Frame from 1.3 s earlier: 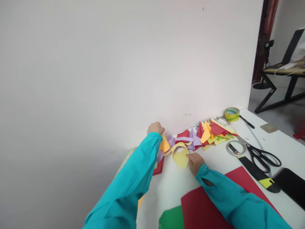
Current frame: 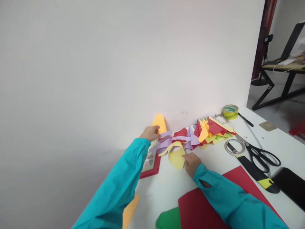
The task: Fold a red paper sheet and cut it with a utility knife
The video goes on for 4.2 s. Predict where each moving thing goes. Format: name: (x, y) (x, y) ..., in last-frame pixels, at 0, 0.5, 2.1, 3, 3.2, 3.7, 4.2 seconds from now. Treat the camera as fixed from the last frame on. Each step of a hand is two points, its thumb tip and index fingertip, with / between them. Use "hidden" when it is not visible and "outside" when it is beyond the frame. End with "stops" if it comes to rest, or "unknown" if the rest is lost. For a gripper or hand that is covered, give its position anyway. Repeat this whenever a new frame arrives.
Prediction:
pale yellow paper crown: (176, 156) (177, 155) (171, 137) (182, 115) (179, 117) (179, 122) (179, 124)
left hand: (162, 130)/(161, 128) (166, 136)/(165, 133) (170, 149)/(170, 139) (176, 144)/(179, 141) (174, 144)/(174, 141) (174, 145)/(174, 141) (170, 143)/(174, 140)
right hand: (187, 160)/(181, 156) (187, 160)/(181, 156) (186, 147)/(184, 139) (188, 123)/(191, 121) (186, 124)/(188, 121) (183, 128)/(186, 124) (184, 132)/(187, 131)

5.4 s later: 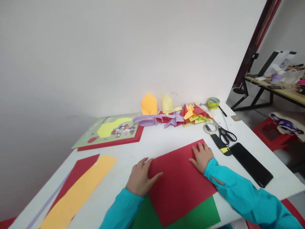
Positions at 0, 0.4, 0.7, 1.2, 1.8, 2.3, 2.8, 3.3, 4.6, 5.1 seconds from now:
large red paper sheet: (180, 179) (178, 178) (184, 174) (186, 172) (181, 176) (178, 176) (179, 174) (179, 174) (176, 170) (177, 169)
left hand: (160, 172)/(154, 160) (176, 226)/(178, 190) (173, 218)/(176, 187) (173, 216)/(176, 186) (156, 163)/(153, 160) (153, 163)/(151, 157) (150, 158)/(143, 163) (172, 214)/(171, 195) (145, 211)/(153, 201) (141, 193)/(146, 192)
right hand: (190, 159)/(193, 147) (189, 152)/(192, 143) (208, 137)/(208, 131) (216, 133)/(215, 127) (192, 162)/(189, 153) (192, 162)/(190, 153) (191, 162)/(190, 154) (191, 162)/(190, 153) (189, 190)/(183, 190) (200, 181)/(200, 185)

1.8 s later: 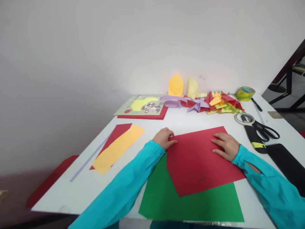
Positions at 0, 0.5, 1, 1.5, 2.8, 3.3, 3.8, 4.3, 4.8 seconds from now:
large red paper sheet: (200, 160) (198, 158) (198, 156) (199, 157) (197, 152) (199, 151) (197, 149) (194, 147) (198, 144)
left hand: (177, 142)/(174, 138) (176, 140)/(174, 135) (172, 136)/(166, 139) (190, 192)/(189, 174) (165, 179)/(173, 173) (163, 163)/(166, 164) (165, 150)/(164, 155) (175, 156)/(166, 136) (179, 159)/(184, 147)
right hand: (212, 150)/(210, 141) (213, 150)/(211, 141) (213, 150)/(211, 141) (212, 150)/(211, 141) (208, 176)/(201, 174) (224, 170)/(223, 175) (224, 138)/(222, 141) (223, 137)/(220, 139) (226, 133)/(222, 137)

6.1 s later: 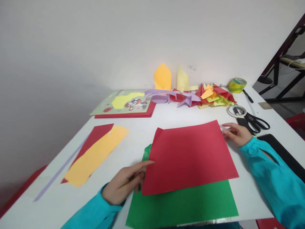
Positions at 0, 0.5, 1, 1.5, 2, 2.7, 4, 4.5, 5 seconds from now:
large red paper sheet: (190, 157) (187, 146) (183, 143) (183, 149) (188, 149) (207, 167) (193, 133) (204, 140) (202, 140)
left hand: (144, 170)/(154, 162) (149, 158)/(155, 153) (152, 150)/(152, 156) (159, 180)/(166, 172) (182, 176)/(188, 170) (171, 169)/(186, 156) (180, 160)/(182, 157) (183, 161)/(186, 156) (178, 149)/(178, 137)
right hand: (223, 132)/(221, 127) (224, 145)/(215, 138) (221, 137)/(217, 138) (221, 140)/(221, 139) (220, 139)/(217, 131) (251, 157)/(242, 162) (242, 143)/(245, 124) (214, 157)/(208, 156) (211, 137)/(221, 146)

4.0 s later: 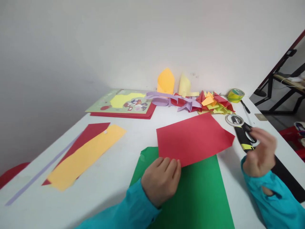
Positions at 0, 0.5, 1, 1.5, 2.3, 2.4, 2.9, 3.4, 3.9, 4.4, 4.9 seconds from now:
large red paper sheet: (193, 139) (203, 146) (201, 146) (206, 150) (205, 154) (205, 154) (204, 153) (203, 152) (203, 153) (205, 154) (205, 154)
left hand: (179, 166)/(180, 163) (181, 167)/(185, 162) (176, 154)/(177, 142) (179, 160)/(179, 148) (182, 168)/(192, 161) (182, 168)/(192, 162) (182, 168)/(192, 159) (184, 169)/(190, 158) (184, 169)/(189, 159) (185, 170)/(188, 159) (187, 172)/(187, 160)
right hand: (240, 152)/(244, 133) (212, 165)/(206, 163) (209, 144)/(219, 154) (217, 147)/(224, 158) (209, 144)/(217, 150) (205, 139)/(212, 144) (205, 138)/(209, 140) (207, 135)/(210, 138) (208, 135)/(210, 138) stops

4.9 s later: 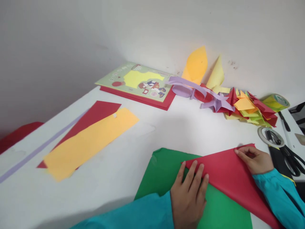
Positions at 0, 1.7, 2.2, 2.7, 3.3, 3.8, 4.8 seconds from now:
right hand: (236, 150)/(238, 153) (238, 159)/(233, 153) (238, 159)/(232, 151) (238, 159)/(231, 150) (239, 159)/(233, 149) stops

